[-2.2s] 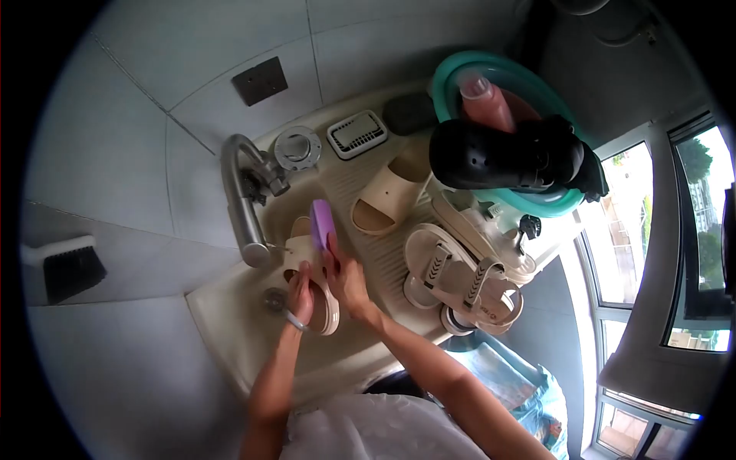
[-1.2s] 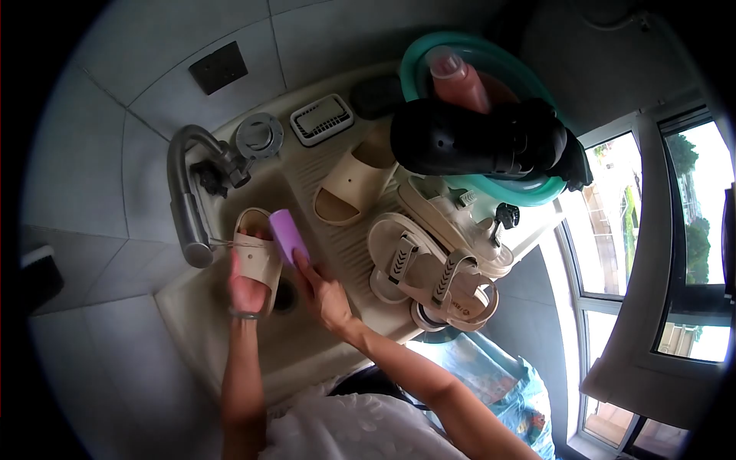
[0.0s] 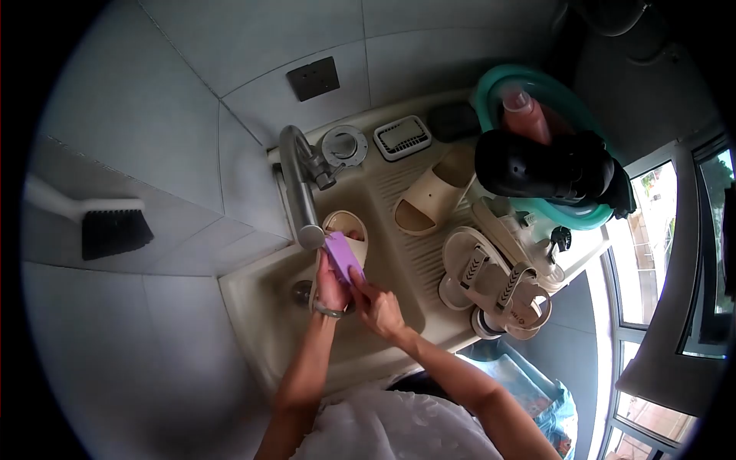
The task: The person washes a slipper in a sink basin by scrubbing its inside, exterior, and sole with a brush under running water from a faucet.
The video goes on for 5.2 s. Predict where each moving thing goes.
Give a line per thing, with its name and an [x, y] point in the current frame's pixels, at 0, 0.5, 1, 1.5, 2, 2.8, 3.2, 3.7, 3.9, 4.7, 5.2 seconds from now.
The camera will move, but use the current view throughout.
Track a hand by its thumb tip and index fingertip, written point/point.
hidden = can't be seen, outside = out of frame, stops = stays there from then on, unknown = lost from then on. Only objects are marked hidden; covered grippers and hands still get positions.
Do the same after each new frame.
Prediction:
beige slide slipper: [347, 244] [335, 262] [326, 266] [333, 265] [339, 249] [325, 279] [344, 268] [345, 272] [352, 268] [327, 253] [340, 281]
purple scrub brush: [346, 262] [350, 247] [347, 278] [359, 241] [339, 272] [362, 228] [363, 219] [361, 226] [372, 239] [338, 254] [345, 279]
left hand: [321, 247]/[347, 234] [315, 250]/[344, 238] [309, 252]/[336, 238] [313, 253]/[342, 238] [315, 249]/[342, 237] [331, 265]/[345, 249] [321, 272]/[335, 273] [340, 260]/[335, 245] [342, 257]/[332, 240] [328, 259]/[317, 252] [344, 293]/[330, 270]
right hand: [355, 290]/[352, 268] [355, 278]/[354, 258] [364, 300]/[358, 279] [364, 275]/[364, 253] [353, 297]/[348, 276] [369, 257]/[369, 234] [356, 252]/[369, 216] [356, 260]/[356, 232] [373, 277]/[373, 249] [351, 269]/[350, 248] [354, 300]/[351, 280]

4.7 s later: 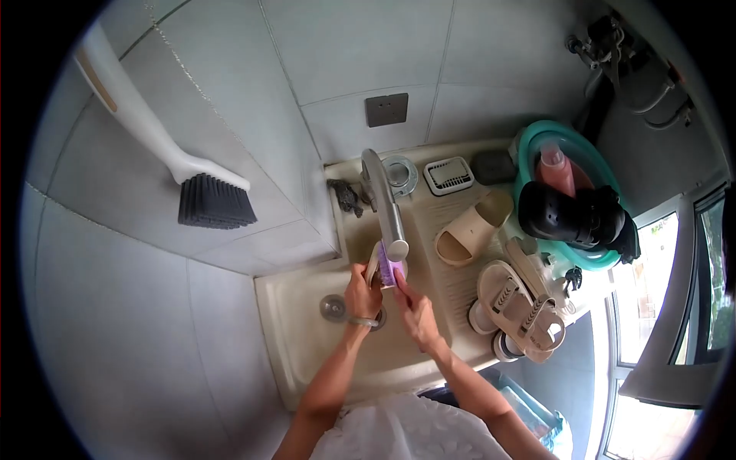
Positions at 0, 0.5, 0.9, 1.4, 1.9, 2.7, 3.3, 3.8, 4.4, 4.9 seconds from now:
beige slide slipper: [377, 270] [378, 298] [389, 290] [386, 290] [388, 289] [385, 314] [375, 275] [370, 289] [370, 301] [374, 304]
purple scrub brush: [391, 271] [390, 295] [375, 302] [413, 292] [411, 300] [388, 269] [394, 287] [389, 288] [390, 292] [398, 265]
left hand: [376, 276]/[368, 267] [381, 309]/[370, 287] [378, 307]/[369, 288] [386, 281]/[386, 259] [407, 297]/[382, 248] [400, 301]/[387, 269] [379, 266]/[373, 256] [367, 292]/[368, 284] [374, 323]/[373, 307] [369, 327]/[368, 309]
right hand: [402, 286]/[402, 267] [396, 315]/[394, 297] [385, 325]/[380, 303] [415, 305]/[416, 292] [415, 314]/[413, 303] [397, 290]/[395, 282] [400, 310]/[401, 292] [394, 302]/[394, 289] [393, 306]/[393, 294] [395, 282]/[397, 270]

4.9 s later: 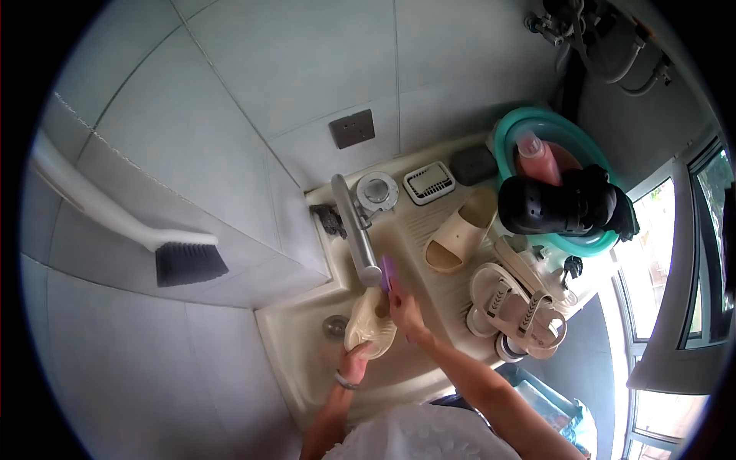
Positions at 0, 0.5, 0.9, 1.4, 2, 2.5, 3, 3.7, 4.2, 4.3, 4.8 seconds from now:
beige slide slipper: [369, 322] [357, 319] [366, 322] [360, 314] [386, 279] [372, 285] [384, 300] [372, 309] [377, 322] stops
purple scrub brush: [389, 281] [383, 304] [391, 286] [374, 310] [412, 299] [411, 312] [413, 309] [382, 295] [380, 293] [388, 289] [387, 303]
left hand: [368, 345]/[364, 328] [354, 347]/[351, 330] [362, 346]/[359, 327] [364, 331]/[366, 320] [386, 280]/[373, 256] [386, 304]/[364, 295] [383, 310]/[386, 306] [357, 308]/[377, 303] [359, 324]/[378, 319] [359, 324]/[376, 317] unknown
right hand: [388, 298]/[389, 285] [389, 317]/[388, 302] [391, 306]/[388, 291] [383, 327]/[381, 316] [417, 314]/[415, 300] [419, 326]/[419, 311] [421, 324]/[421, 311] [388, 315]/[385, 302] [387, 306]/[384, 297] [391, 299]/[389, 296] [396, 314]/[394, 306]

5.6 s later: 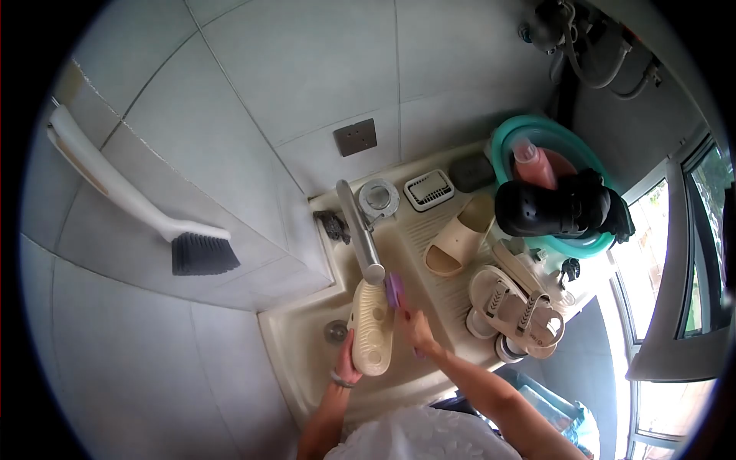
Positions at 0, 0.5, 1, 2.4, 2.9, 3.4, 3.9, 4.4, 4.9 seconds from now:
beige slide slipper: [371, 327] [368, 327] [375, 335] [376, 314] [368, 315] [370, 327] [361, 327] [381, 339] [383, 324]
purple scrub brush: [397, 296] [373, 315] [389, 289] [378, 300] [379, 321] [384, 308] [378, 319] [383, 311] [390, 302]
left hand: [351, 332]/[369, 325] [348, 330]/[364, 322] [354, 339]/[370, 333] [374, 313]/[369, 313] [370, 327]/[355, 319] [364, 343]/[350, 339] [361, 337]/[346, 334] [383, 309]/[383, 315] [366, 294]/[364, 292]
right hand: [399, 313]/[398, 314] [382, 334]/[379, 316] [390, 299]/[388, 291] [392, 319]/[390, 303] [394, 337]/[391, 322] [385, 311]/[387, 315] [388, 332]/[386, 333] [394, 306]/[396, 306] [398, 319]/[393, 305]

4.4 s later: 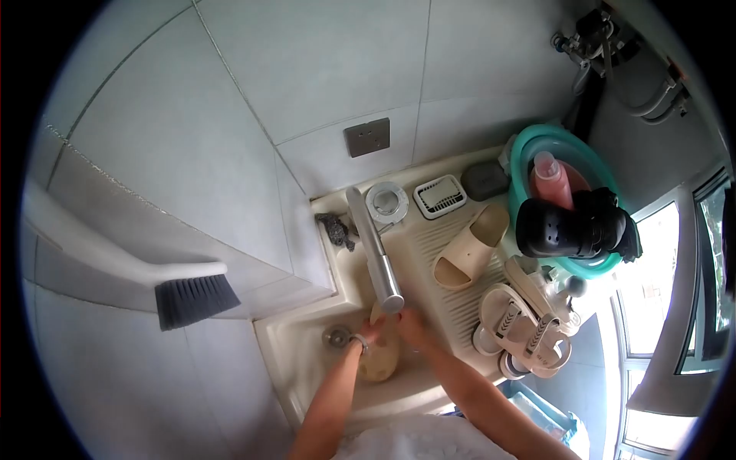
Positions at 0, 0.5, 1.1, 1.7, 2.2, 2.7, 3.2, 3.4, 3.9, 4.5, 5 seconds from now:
beige slide slipper: [381, 347] [386, 336] [381, 329] [380, 326] [382, 325] [381, 327] [388, 321] [381, 331] [377, 334] [380, 343] [374, 337]
purple scrub brush: [387, 323] [395, 315] [402, 311] [392, 316] [393, 293] [383, 282] [409, 309] [395, 326] [385, 320] [395, 304] [393, 322]
left hand: [385, 318]/[383, 322] [370, 306]/[367, 302] [368, 300]/[356, 290] [367, 298]/[354, 288] [373, 298]/[360, 288] [379, 299]/[369, 291] [383, 340]/[382, 326] [372, 317]/[386, 313] [361, 320]/[383, 315] [362, 328]/[382, 324] [349, 329]/[371, 320]
right hand: [397, 315]/[398, 315] [403, 333]/[399, 318] [406, 331]/[403, 311] [398, 339]/[395, 321] [396, 305]/[397, 287] [394, 302]/[394, 291] [413, 324]/[411, 317] [402, 336]/[399, 328] [390, 338]/[389, 322] [398, 312]/[396, 319] [401, 337]/[399, 323]

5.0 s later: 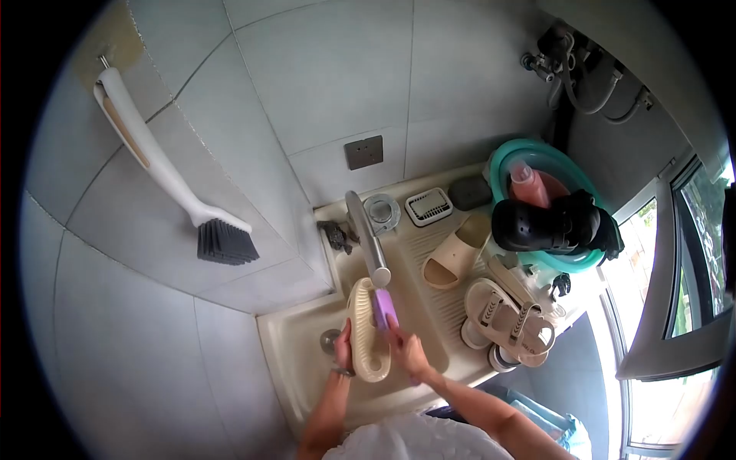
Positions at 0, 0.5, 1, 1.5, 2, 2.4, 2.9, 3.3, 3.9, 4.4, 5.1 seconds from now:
beige slide slipper: [368, 330] [371, 333] [377, 315] [371, 301] [369, 299] [369, 331] [363, 334] [381, 335] [375, 306] [377, 314] [390, 305]
purple scrub brush: [385, 313] [395, 281] [391, 297] [377, 298] [401, 311] [387, 318] [390, 310] [397, 302] [400, 327] [405, 358] [405, 358]
left hand: [345, 321]/[366, 315] [350, 324]/[367, 321] [375, 334]/[353, 315] [379, 309]/[367, 303] [371, 310]/[361, 314] [369, 340]/[351, 333] [355, 337]/[357, 331] [379, 346]/[379, 341] [377, 306]/[375, 304] [380, 310]/[351, 288] [392, 310]/[386, 296]
right hand: [392, 326]/[391, 315] [392, 291]/[393, 280] [377, 293]/[385, 276] [390, 324]/[390, 303] [403, 323]/[405, 314] [389, 333]/[388, 323] [391, 320]/[390, 317] [396, 313]/[396, 312] [383, 331]/[388, 306] [396, 280]/[383, 289] [398, 284]/[381, 293]

